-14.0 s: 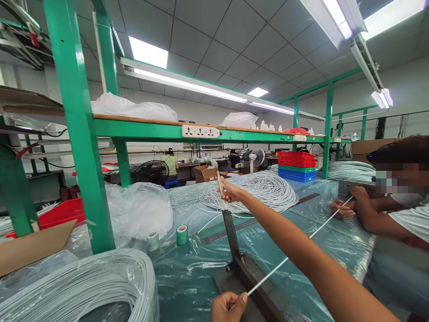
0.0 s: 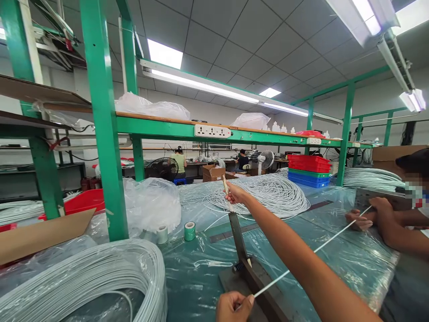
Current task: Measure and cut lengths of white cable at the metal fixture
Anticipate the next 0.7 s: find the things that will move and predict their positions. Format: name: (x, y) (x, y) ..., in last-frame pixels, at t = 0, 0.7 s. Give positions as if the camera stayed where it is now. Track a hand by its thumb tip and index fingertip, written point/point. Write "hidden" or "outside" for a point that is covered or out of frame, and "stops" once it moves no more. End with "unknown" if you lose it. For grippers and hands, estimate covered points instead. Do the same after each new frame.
cutter blade with wooden handle: (233, 216) (276, 253)
right hand: (227, 180)/(224, 192) (301, 229)/(299, 242)

